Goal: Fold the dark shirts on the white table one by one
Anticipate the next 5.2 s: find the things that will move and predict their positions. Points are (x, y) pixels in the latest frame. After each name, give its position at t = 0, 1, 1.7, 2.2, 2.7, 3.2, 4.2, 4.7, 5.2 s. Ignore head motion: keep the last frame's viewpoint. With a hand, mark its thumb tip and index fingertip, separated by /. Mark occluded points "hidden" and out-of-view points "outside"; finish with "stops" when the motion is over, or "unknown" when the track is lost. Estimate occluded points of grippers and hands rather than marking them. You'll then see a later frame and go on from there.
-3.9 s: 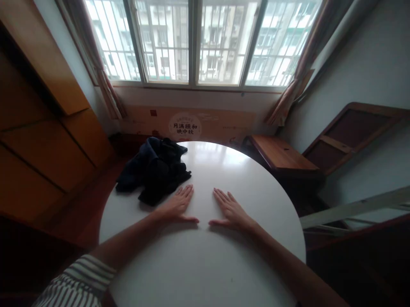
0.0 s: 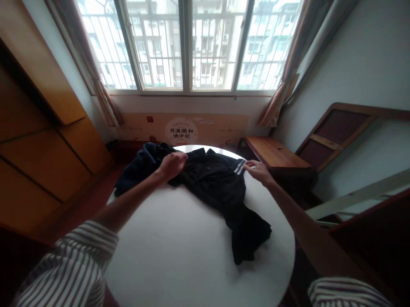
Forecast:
black polo shirt with white sleeve stripes: (221, 188) (214, 187) (207, 217) (206, 216) (207, 218) (208, 217) (206, 207) (206, 206) (206, 200)
left hand: (189, 162)/(188, 161) (192, 194)/(188, 184) (171, 185)/(170, 185) (196, 157)/(195, 150) (197, 164)/(203, 155) (203, 162)/(200, 166) (191, 148)/(197, 146) (181, 262)/(190, 245) (188, 235)/(187, 223)
right hand: (244, 162)/(245, 161) (244, 198)/(242, 181) (241, 193)/(242, 194) (213, 201)/(213, 200) (222, 170)/(220, 162) (219, 161)/(217, 161) (222, 154)/(221, 151) (243, 255)/(235, 232) (250, 235)/(236, 226)

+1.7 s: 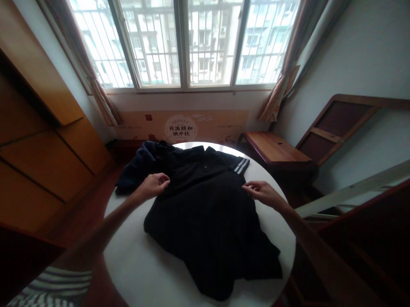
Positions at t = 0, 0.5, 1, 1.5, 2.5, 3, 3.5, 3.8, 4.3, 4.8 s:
black polo shirt with white sleeve stripes: (208, 213) (207, 213) (208, 215) (209, 213) (207, 204) (207, 203) (207, 197) (207, 197) (205, 220) (209, 216)
left hand: (171, 183)/(170, 183) (196, 155)/(194, 148) (197, 161)/(203, 152) (203, 159)/(199, 163) (190, 145)/(196, 143) (182, 258)/(191, 242) (190, 231)/(187, 220) (165, 231)/(183, 218) (151, 261)/(161, 263) (208, 173)/(205, 166)
right hand: (241, 188)/(242, 190) (213, 197)/(213, 196) (222, 166)/(220, 158) (219, 157)/(217, 158) (221, 150)/(220, 148) (244, 249)/(236, 228) (251, 230)/(237, 221) (238, 237)/(237, 210) (260, 250)/(249, 234) (243, 166)/(246, 162)

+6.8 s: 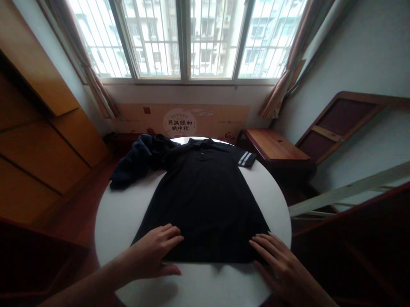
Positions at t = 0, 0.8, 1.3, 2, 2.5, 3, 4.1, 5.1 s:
black polo shirt with white sleeve stripes: (205, 200) (206, 210) (205, 204) (205, 204) (204, 204) (203, 205) stops
left hand: (180, 263)/(186, 241) (192, 225)/(189, 224) (215, 193)/(214, 182) (216, 193)/(215, 182) (216, 194)/(215, 181) (203, 181)/(206, 177) (158, 133)/(153, 131) (188, 154)/(181, 151)
right hand: (259, 261)/(247, 244) (255, 188)/(253, 188) (243, 150)/(245, 150) (224, 154)/(227, 153) (214, 154)/(218, 149) (205, 168)/(204, 161) (179, 304)/(157, 283) (217, 162)/(215, 164)

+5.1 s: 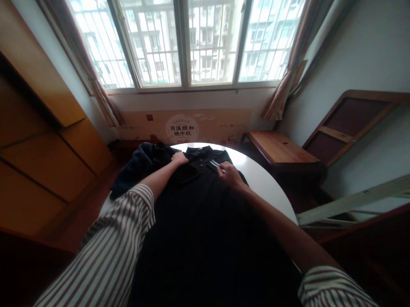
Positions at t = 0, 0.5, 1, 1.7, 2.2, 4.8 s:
left hand: (189, 161)/(182, 158) (185, 159)/(182, 154) (183, 149)/(184, 146) (146, 279)/(163, 270) (167, 239)/(166, 243) (179, 176)/(180, 164)
right hand: (218, 169)/(216, 172) (223, 155)/(226, 154) (231, 157)/(233, 153) (289, 267)/(283, 243) (266, 236)/(261, 222) (182, 155)/(184, 149)

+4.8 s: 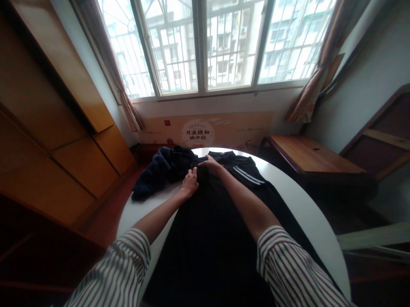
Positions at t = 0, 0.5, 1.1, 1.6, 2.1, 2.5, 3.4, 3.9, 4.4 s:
black polo shirt with white sleeve stripes: (221, 223) (221, 226) (223, 224) (225, 223) (228, 222) (230, 219) (234, 231) (231, 231) (228, 229)
left hand: (195, 181)/(196, 169) (183, 178)/(181, 179) (193, 160)/(193, 160) (195, 162)/(195, 157) (198, 160)/(196, 158) (203, 159)/(203, 158) (161, 273)/(176, 269) (162, 272)/(171, 270) (148, 271)/(162, 262)
right hand: (198, 160)/(200, 154) (204, 159)/(205, 156) (253, 162)/(253, 160) (250, 159)/(251, 156) (254, 160)/(254, 156) (254, 164)/(254, 158) outside outside/(254, 300) outside/(314, 282)

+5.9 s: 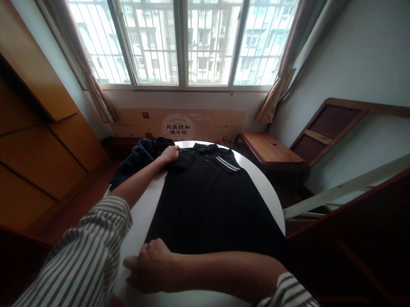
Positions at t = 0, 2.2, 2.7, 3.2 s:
black polo shirt with white sleeve stripes: (209, 209) (239, 211) (216, 200) (214, 200)
left hand: (178, 154)/(180, 153) (211, 161)/(207, 162) (188, 157)/(185, 157) (213, 262)/(206, 247)
right hand: (124, 287)/(132, 267) (280, 242)/(276, 233) (253, 226)/(244, 226) (249, 213)/(240, 210)

